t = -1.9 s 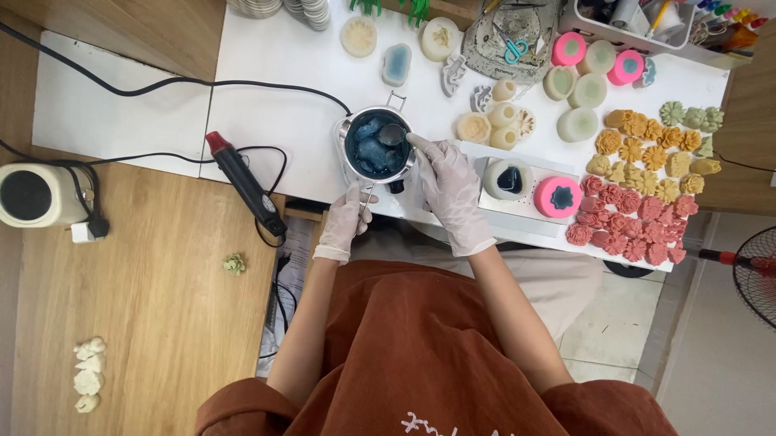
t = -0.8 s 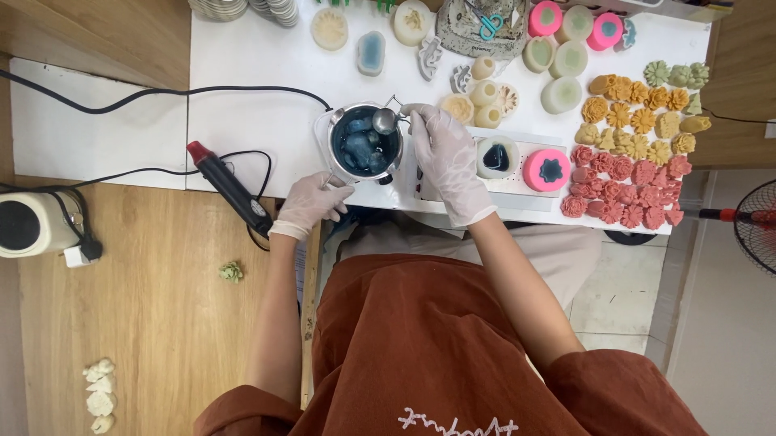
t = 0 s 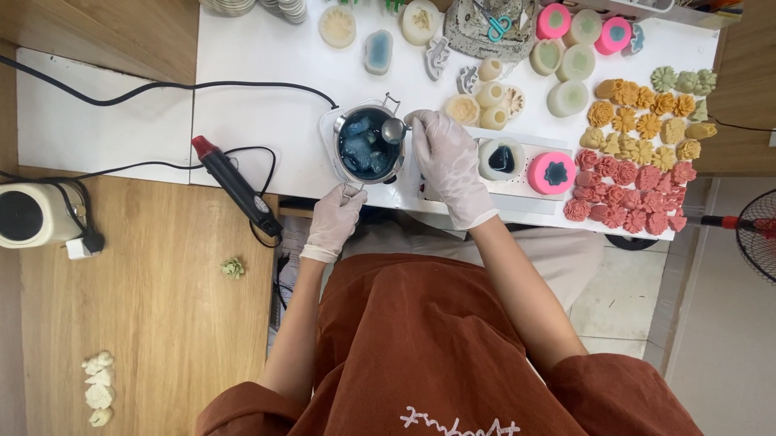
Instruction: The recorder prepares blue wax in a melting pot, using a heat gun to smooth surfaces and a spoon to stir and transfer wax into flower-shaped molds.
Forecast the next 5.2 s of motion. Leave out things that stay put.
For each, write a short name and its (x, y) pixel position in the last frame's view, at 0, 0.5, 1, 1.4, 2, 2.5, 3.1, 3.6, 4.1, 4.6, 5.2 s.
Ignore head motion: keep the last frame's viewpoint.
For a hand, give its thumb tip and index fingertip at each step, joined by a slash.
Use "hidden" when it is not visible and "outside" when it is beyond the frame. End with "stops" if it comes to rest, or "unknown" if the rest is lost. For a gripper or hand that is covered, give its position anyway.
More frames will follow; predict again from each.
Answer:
steel melting pot with blue wax: (370, 144) (367, 143) (367, 142) (366, 139) (355, 135) (362, 140) stops
metal spoon with wire handle: (400, 128) (387, 139) (382, 138) (387, 131) (374, 148) (376, 149) (379, 151) (389, 137) (379, 145) stops
left hand: (366, 194)/(363, 201) (368, 192)/(363, 199) (370, 192)/(363, 197) (366, 187)/(356, 196) (328, 166)/(316, 141) (324, 162)/(321, 142) (327, 166)/(325, 146) (333, 172)/(324, 146) (340, 179)/(331, 158) stops
right hand: (415, 124)/(412, 118) (395, 133)/(396, 131) (385, 133)/(391, 130) (394, 127)/(396, 123) (394, 153)/(380, 141) (400, 161)/(381, 147) (408, 166)/(384, 150) (400, 140)/(399, 134) (382, 120)/(390, 121) (380, 121)/(389, 121) (384, 128)/(389, 126)

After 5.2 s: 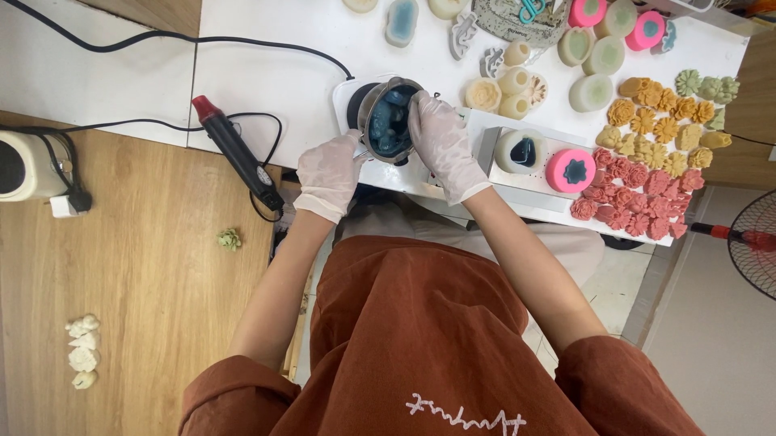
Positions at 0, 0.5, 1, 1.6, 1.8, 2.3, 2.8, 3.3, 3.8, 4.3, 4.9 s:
steel melting pot with blue wax: (392, 120) (394, 119) (394, 116) (384, 113) (385, 114) (376, 115) (376, 115) (376, 115) (371, 107) stops
metal spoon with wire handle: (405, 128) (409, 124) (415, 121) (394, 121) (399, 111) (387, 104) (386, 116) stops
black heat gun with red nozzle: (238, 153) (238, 153) (238, 153) (238, 153) (238, 153) (238, 153) (232, 150) (312, 228) (471, 254) (465, 244) (472, 241)
left hand: (366, 157)/(357, 133) (368, 155)/(358, 133) (366, 157)/(356, 134) (366, 160)/(351, 150) (369, 161)/(352, 153) (311, 153)/(310, 151) (246, 136)/(226, 144) (316, 192)/(298, 196) (357, 169)/(316, 127) (321, 160)/(321, 123) (323, 157)/(324, 119)
right hand: (412, 107)/(417, 105) (423, 113)/(423, 109) (437, 114)/(435, 112) (411, 150)/(398, 125) (421, 147)/(400, 118) (408, 137)/(380, 113) (402, 185)/(395, 158) (312, 278)/(313, 214) (450, 286)/(428, 246) (442, 251)/(428, 231) (442, 250)/(428, 226)

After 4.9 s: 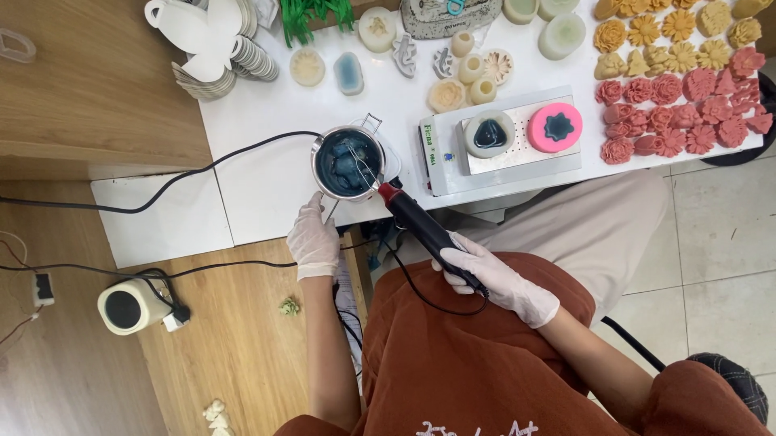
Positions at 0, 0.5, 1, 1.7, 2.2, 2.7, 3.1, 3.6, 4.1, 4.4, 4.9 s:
left hand: (330, 221)/(317, 193) (328, 221)/(317, 193) (335, 208)/(323, 179) (367, 207)/(357, 188) (357, 215)/(325, 182) (333, 224)/(301, 196) (328, 225)/(306, 196) (326, 225)/(312, 197) (332, 219)/(311, 198) stops

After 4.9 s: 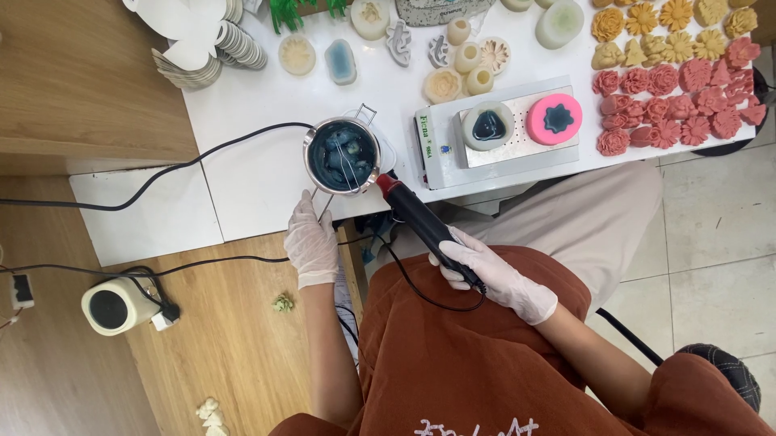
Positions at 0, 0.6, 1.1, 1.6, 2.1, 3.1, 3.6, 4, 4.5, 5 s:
left hand: (327, 214)/(305, 191) (325, 213)/(304, 191) (325, 213)/(303, 190) (319, 209)/(300, 182) (319, 209)/(299, 182) (321, 209)/(301, 182) (321, 210)/(301, 182) (322, 210)/(301, 183) (313, 201)/(299, 169) (311, 198)/(299, 166)
right hand: (444, 245)/(430, 234) (444, 241)/(430, 233) (446, 240)/(432, 233) (449, 239)/(437, 238) (447, 238)/(435, 236) (444, 244)/(431, 243) (444, 244)/(431, 244) (443, 241)/(428, 239) (451, 232)/(438, 236) (454, 223)/(440, 229)

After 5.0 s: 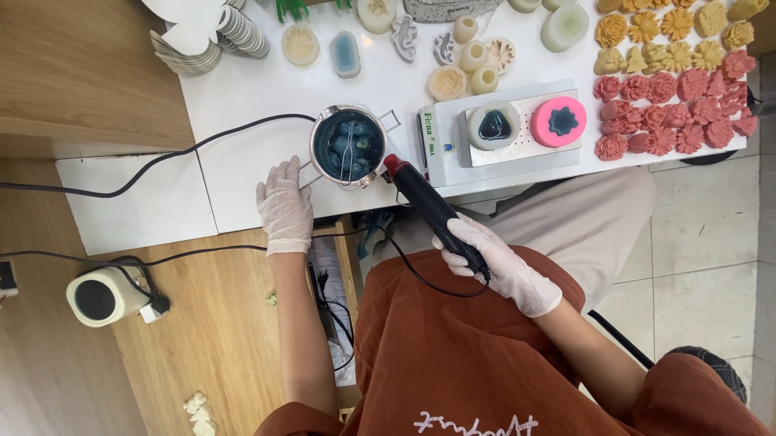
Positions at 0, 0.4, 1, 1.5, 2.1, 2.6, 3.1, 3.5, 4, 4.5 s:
right hand: (454, 220)/(438, 226) (452, 225)/(437, 228) (452, 221)/(438, 233) (453, 217)/(446, 240) (455, 212)/(446, 235) (447, 200)/(435, 230) (454, 199)/(442, 231) (456, 200)/(444, 232) (454, 203)/(444, 234) (456, 197)/(445, 228)

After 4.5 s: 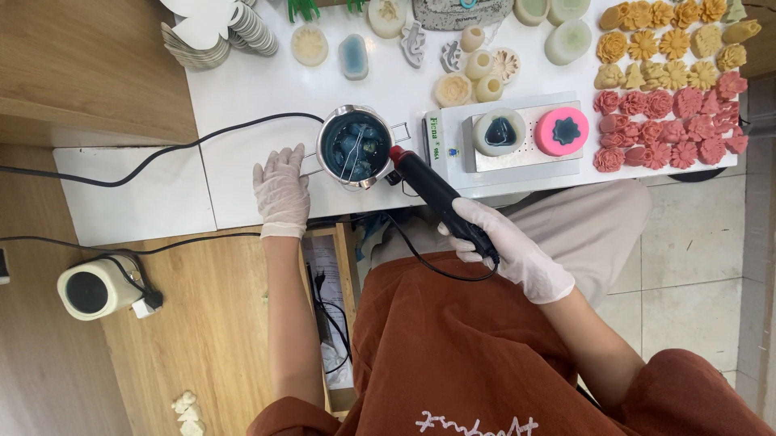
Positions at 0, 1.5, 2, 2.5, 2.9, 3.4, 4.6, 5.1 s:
black heat gun with red nozzle: (444, 205) (441, 216) (444, 201) (428, 172) (410, 168) (403, 166) (392, 170) (394, 167)
left hand: (303, 179)/(300, 146) (306, 180)/(301, 146) (320, 195)/(309, 166) (360, 215)/(335, 199) (366, 216)/(344, 202) stops
right hand: (459, 200)/(447, 230) (455, 214)/(445, 229) (462, 196)/(447, 223) (448, 160)/(429, 191) (430, 156)/(414, 178) (419, 151)/(408, 184) (407, 153)/(397, 188) (410, 150)/(399, 186)

